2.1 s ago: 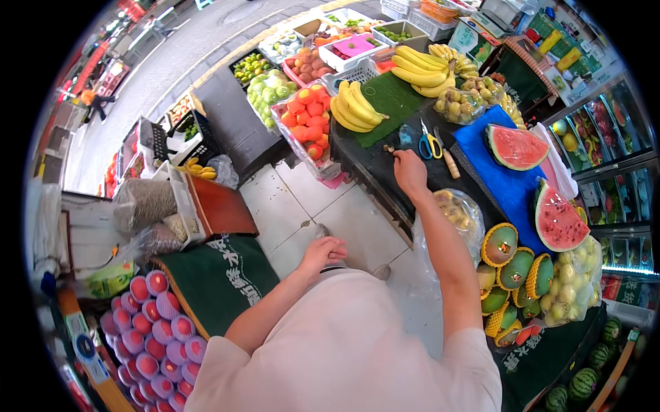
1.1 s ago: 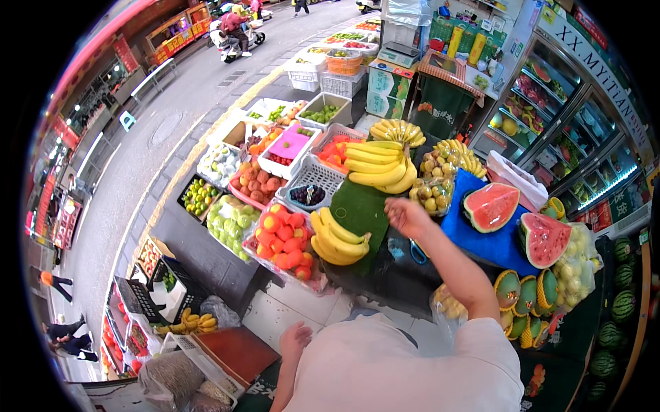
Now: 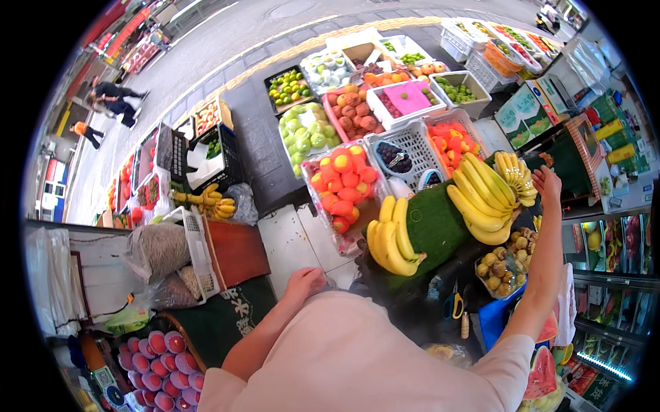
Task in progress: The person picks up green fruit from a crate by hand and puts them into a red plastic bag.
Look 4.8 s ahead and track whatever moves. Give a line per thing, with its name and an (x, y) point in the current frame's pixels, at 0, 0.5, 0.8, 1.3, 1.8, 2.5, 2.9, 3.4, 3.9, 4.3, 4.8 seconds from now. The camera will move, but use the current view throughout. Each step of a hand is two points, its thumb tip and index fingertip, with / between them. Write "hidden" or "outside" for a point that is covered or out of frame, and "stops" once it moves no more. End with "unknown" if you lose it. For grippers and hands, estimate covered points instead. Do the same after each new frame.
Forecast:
left hand: (319, 270)/(323, 272) (262, 267)/(265, 273) (231, 289)/(232, 293) (246, 249)/(248, 252) (214, 223)/(215, 226) (209, 84)/(209, 88) (246, 57)/(246, 60) (287, 76)/(289, 77) (299, 100)/(306, 103) (291, 81)/(293, 86) (295, 76)/(297, 78)
right hand: (543, 165)/(541, 167) (391, 152)/(389, 152) (296, 226)/(298, 228) (292, 207)/(294, 210) (253, 156)/(254, 160) (279, 115)/(277, 119) (271, 88)/(269, 91) (310, 107)/(310, 118) (300, 102)/(302, 109) (284, 84)/(288, 88) (286, 105)/(288, 111)

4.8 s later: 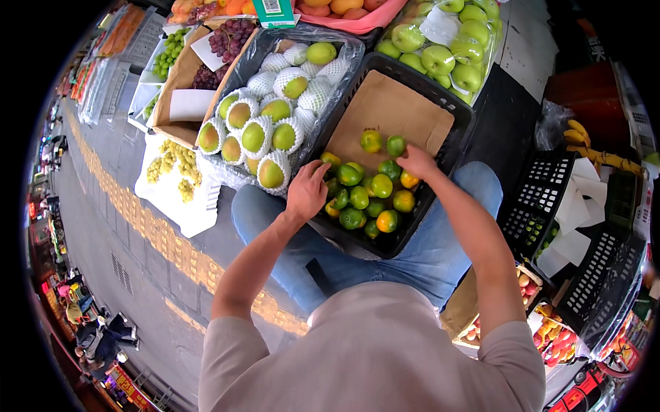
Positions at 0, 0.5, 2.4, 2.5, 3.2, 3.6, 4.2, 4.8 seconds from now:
cut-open green tangerine: hidden hidden hidden hidden hidden (363, 158) (420, 108) (420, 108)
orange tangerine: hidden hidden (336, 192) (343, 189) (343, 189) (343, 189) (365, 143) (333, 179)
green tangerine: hidden hidden (289, 186) (289, 186) (287, 181) (295, 186) (307, 194) (309, 193)
left hand: (321, 182)/(327, 165) (336, 208)/(334, 189) (294, 193)/(281, 182) (293, 194)/(279, 182) (293, 188)/(281, 177) (339, 181)/(342, 164) (314, 204)/(307, 192) (313, 200)/(299, 185)
right hand: (397, 159)/(403, 152) (393, 180)/(397, 169) (355, 188)/(356, 174) (364, 176)/(367, 162) (316, 186)/(317, 168) (362, 142)/(354, 141) (370, 152)/(369, 137) (339, 182)/(335, 164)

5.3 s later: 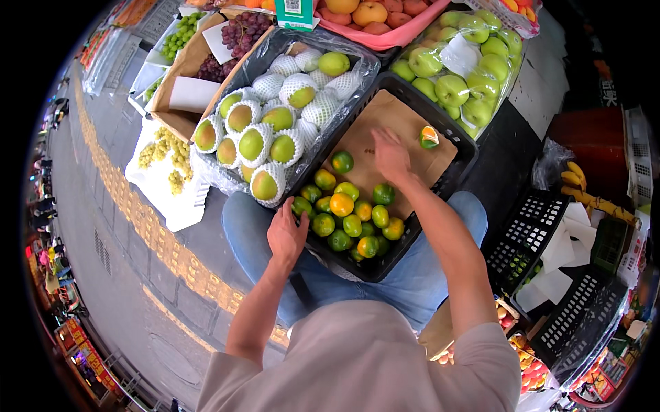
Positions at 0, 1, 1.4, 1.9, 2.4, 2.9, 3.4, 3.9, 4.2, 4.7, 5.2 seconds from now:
cut-open green tangerine: (429, 137) (429, 137) (429, 137) (429, 137) (429, 137) (429, 137) (429, 137) (429, 137) (429, 137) (421, 136) (412, 137)
yellow-green tangerine: (393, 228) (393, 228) (393, 228) (393, 228) (393, 228) (393, 228) (389, 223) (350, 253) stops
green tangerine: hidden (385, 169) (334, 192) (321, 193) stops
light green tangerine: (384, 194) (384, 194) (384, 194) (391, 202) (342, 210) (333, 224) stops
left hand: (304, 214)/(292, 199) (304, 214)/(292, 199) (304, 214)/(293, 197) (312, 219)/(307, 206) (325, 236)/(316, 215) (323, 235)/(308, 219) (300, 223)/(295, 216) (301, 223)/(297, 218) (301, 223)/(298, 217) (302, 222)/(298, 223) (277, 204)/(272, 198)
right hand: (378, 146)/(377, 130) (391, 151)/(374, 164) (330, 202)/(335, 178) (391, 206)/(396, 193) (353, 229)/(348, 201) (348, 233)/(344, 213) (396, 233)/(393, 214) (355, 263)/(355, 242) (403, 166)/(415, 157) (416, 145)/(432, 134) (400, 141)/(410, 122)

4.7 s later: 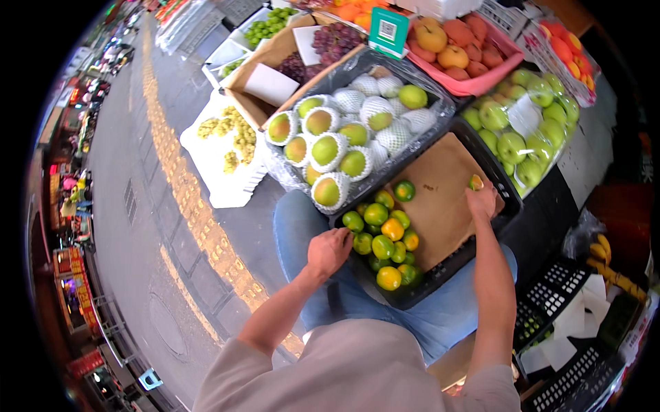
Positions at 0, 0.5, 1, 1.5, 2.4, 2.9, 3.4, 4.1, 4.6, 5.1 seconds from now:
green-red pear in white foam net: (377, 115) (377, 115) (378, 114) (312, 152) (309, 170) (326, 203) (300, 159) (244, 209) (361, 215) (359, 219)
left hand: (351, 235)/(347, 235) (333, 212)/(330, 205) (318, 205)/(314, 194) (302, 159)/(310, 148) (316, 191)/(303, 164) (335, 225)/(312, 183) (317, 174)/(295, 147) (258, 212)/(233, 207) (307, 182)/(297, 169) (305, 164)/(300, 167)
right hand: (468, 191)/(484, 184) (456, 184)/(469, 169) (382, 124)/(386, 99) (327, 133)/(329, 143) (317, 177)/(324, 146) (328, 224)/(329, 179) (366, 208)/(371, 184) (380, 241)/(383, 225) (357, 222)/(371, 204) (357, 225)/(371, 204)

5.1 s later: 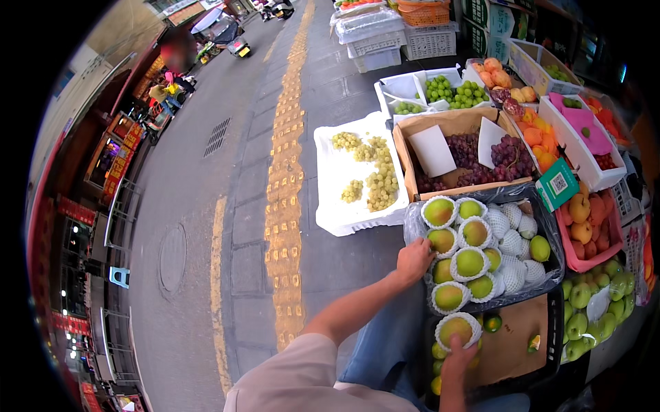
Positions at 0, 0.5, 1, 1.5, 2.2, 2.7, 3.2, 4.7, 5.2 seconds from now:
green-red pear in white foam net: (457, 333) (460, 338) (450, 319) (437, 256) (438, 255) (435, 255) (435, 254) (456, 228) (456, 228)
left hand: (434, 253)/(428, 252) (367, 253)/(359, 248) (440, 338)/(449, 297) (435, 272)/(444, 239) (439, 263)/(428, 230) (431, 253)/(418, 234) (425, 250)/(417, 234) (276, 375)/(282, 368) outside
right hand: (454, 337)/(469, 324) (456, 342)/(472, 329) (446, 319)/(451, 306) (462, 325)/(469, 312) (473, 350)/(478, 341) (522, 388)/(533, 383) (520, 392)/(526, 391) outside outside

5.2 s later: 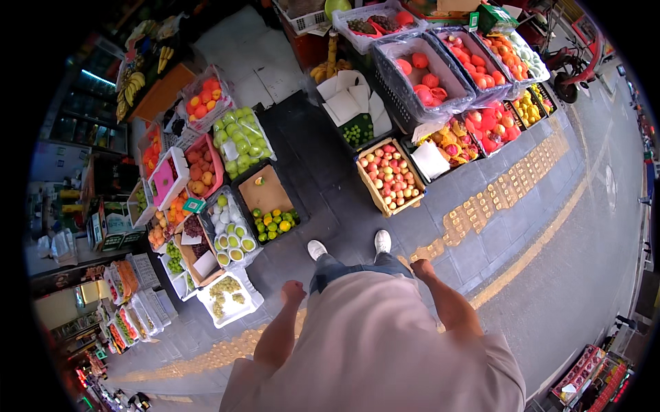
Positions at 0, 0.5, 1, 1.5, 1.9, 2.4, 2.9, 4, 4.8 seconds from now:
black plastic crate with limes and foam sheets: (353, 111) (353, 111) (353, 111) (344, 119) (304, 150) (298, 152) (290, 129) (400, 134) (445, 118)
left hand: (303, 288)/(302, 286) (314, 264)/(314, 267) (341, 227)/(332, 228) (343, 221)/(333, 222) (345, 230)/(336, 230) (343, 230)/(335, 231) (322, 234)/(317, 235) (355, 213)/(355, 210) (381, 126)/(378, 122)
right hand: (411, 265)/(414, 268) (412, 239)/(413, 241) (356, 156)/(362, 150) (329, 152)/(333, 148) (325, 136)/(332, 124) (327, 147)/(326, 142) (328, 134)/(330, 131) (447, 180)/(455, 163) (475, 173)/(478, 172)

